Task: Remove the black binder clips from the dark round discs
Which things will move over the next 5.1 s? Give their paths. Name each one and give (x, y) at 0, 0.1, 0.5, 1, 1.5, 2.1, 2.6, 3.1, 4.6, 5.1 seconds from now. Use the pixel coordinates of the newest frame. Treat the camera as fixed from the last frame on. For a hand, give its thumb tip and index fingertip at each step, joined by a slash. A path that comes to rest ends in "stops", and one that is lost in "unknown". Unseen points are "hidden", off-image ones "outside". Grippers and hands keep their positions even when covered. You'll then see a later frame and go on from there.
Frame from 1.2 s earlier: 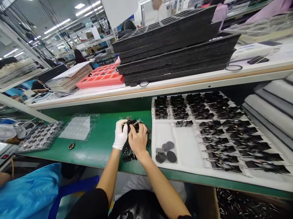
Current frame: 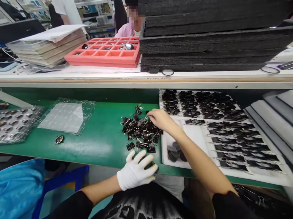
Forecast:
dark round disc with clip attached: hidden hidden hidden (157, 109) (180, 112) (185, 113) (185, 113) (182, 112) (136, 111) (136, 111)
black binder clip: hidden hidden hidden hidden (154, 107) (154, 107) (154, 107) (147, 103) (132, 114) (132, 114)
left hand: (153, 175)/(155, 167) (150, 162)/(154, 160) (156, 162)/(159, 155) (145, 107)/(142, 100) (136, 106)/(139, 107) (143, 103)/(138, 103) (161, 123)/(156, 122) (149, 100)/(145, 103) (127, 103)/(129, 99) (127, 103)/(128, 99)
right hand: (151, 117)/(147, 117) (146, 116)/(144, 117) (142, 118)/(144, 117) (163, 107)/(165, 111) (191, 114)/(189, 118) (197, 116)/(194, 119) (196, 115)/(194, 118) (188, 117)/(186, 112) (135, 114)/(133, 110) (134, 114)/(133, 110)

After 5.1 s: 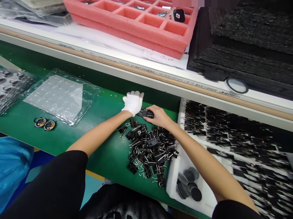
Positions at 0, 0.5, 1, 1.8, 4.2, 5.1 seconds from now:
dark round disc with clip attached: (147, 114) (152, 109) (192, 156) (222, 157) hidden hidden
black binder clip: (140, 113) (143, 108) (173, 143) (205, 148) hidden hidden
round black and gold component: (49, 125) (49, 125) (49, 125) (49, 125) (67, 140) (115, 115)
dark round disc: hidden hidden hidden hidden (203, 178) (203, 165)
left hand: (139, 100)/(141, 95) (140, 91)/(144, 94) (181, 159)/(165, 150) (226, 165)/(208, 152) (71, 138)/(72, 132) (115, 119)/(120, 109)
right hand: (145, 117)/(144, 111) (149, 111)/(150, 107) (207, 157)/(193, 155) (222, 207)/(223, 198) (209, 186)/(205, 176) (210, 169)/(204, 157)

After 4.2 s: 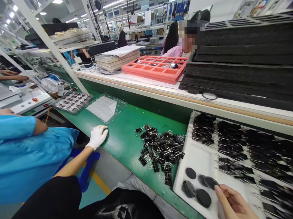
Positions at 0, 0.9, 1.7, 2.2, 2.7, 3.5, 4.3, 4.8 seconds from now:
round black and gold component: (105, 130) (135, 119) (152, 119) (150, 119) (151, 119) (150, 120) (153, 121) (153, 121)
dark round disc: (212, 182) (201, 156) (153, 120) (152, 119) (153, 120) (152, 121) (155, 122) (155, 122)
black binder clip: hidden hidden hidden (146, 126) (155, 118) (160, 124) stops
left hand: (107, 130)/(107, 128) (135, 122)/(140, 117) (152, 123)/(158, 115) (150, 123)/(157, 116) (151, 123)/(157, 115) (152, 124)/(156, 113) (156, 126)/(160, 114) (155, 126)/(160, 115)
right hand: (214, 186)/(218, 186) (204, 155)/(204, 152) (154, 120)/(158, 119) (145, 127)/(146, 129) (155, 111)/(158, 118) (161, 108)/(163, 111) (165, 111)/(165, 113) (163, 111)/(164, 112)

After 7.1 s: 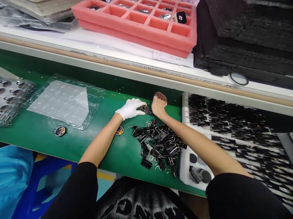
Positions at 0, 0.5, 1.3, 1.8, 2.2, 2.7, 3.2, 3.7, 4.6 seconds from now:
round black and gold component: (144, 109) (146, 108) (170, 133) hidden hidden hidden hidden hidden hidden
round black and gold component: (119, 130) (119, 130) (119, 130) (119, 130) (119, 130) (119, 130) (119, 130) (141, 111) (140, 112)
dark round disc: (145, 109) (146, 108) (171, 132) hidden hidden hidden hidden hidden hidden
dark round disc: hidden hidden hidden (196, 170) (196, 170) (196, 170) (199, 178) (162, 114) (141, 110)
black binder clip: (141, 108) (143, 108) (165, 128) hidden hidden hidden hidden hidden hidden
black binder clip: (149, 111) (151, 111) (178, 134) (234, 158) hidden hidden hidden hidden hidden
left hand: (145, 113)/(146, 105) (146, 113)/(148, 104) (169, 134)/(165, 127) (224, 156)/(213, 148) (232, 155)/(221, 148) (231, 147)/(221, 135) (122, 137)/(121, 123) (145, 117)/(141, 109) (144, 115)/(145, 107)
right hand: (156, 95)/(154, 94) (155, 93)/(153, 93) (180, 140)/(176, 133) (209, 178)/(217, 172) (202, 176)/(206, 166) (200, 178)/(203, 172) (215, 188)/(215, 181) (165, 117)/(161, 114) (153, 120)/(152, 121)

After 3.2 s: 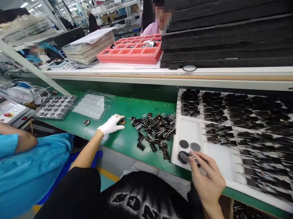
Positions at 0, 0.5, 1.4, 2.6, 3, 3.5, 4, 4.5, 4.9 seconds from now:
round black and gold component: (122, 121) (140, 108) (139, 109) (140, 110) (142, 110) (145, 109) (145, 110) (143, 110) (147, 108)
dark round disc: (184, 156) (153, 106) (141, 108) (141, 110) (143, 110) (147, 110) (146, 109) (145, 109) (149, 108)
black binder clip: hidden hidden (148, 114) (147, 108) (148, 109) (150, 110) (150, 109) (142, 107) (144, 108)
black binder clip: hidden hidden hidden hidden hidden hidden hidden (145, 115) (153, 109)
left hand: (124, 126)/(124, 117) (143, 112)/(141, 107) (141, 110)/(143, 105) (142, 113)/(142, 108) (144, 112)/(141, 108) (147, 111)/(144, 107) (148, 112)/(145, 107) (143, 114)/(143, 103) (144, 111)/(145, 105)
right hand: (190, 158)/(190, 152) (151, 106)/(150, 105) (147, 112)/(147, 114) (148, 105)/(151, 108) (145, 96)/(147, 97) (149, 96)/(149, 96) (149, 94)/(150, 94) (147, 112)/(146, 113) (155, 107)/(155, 108)

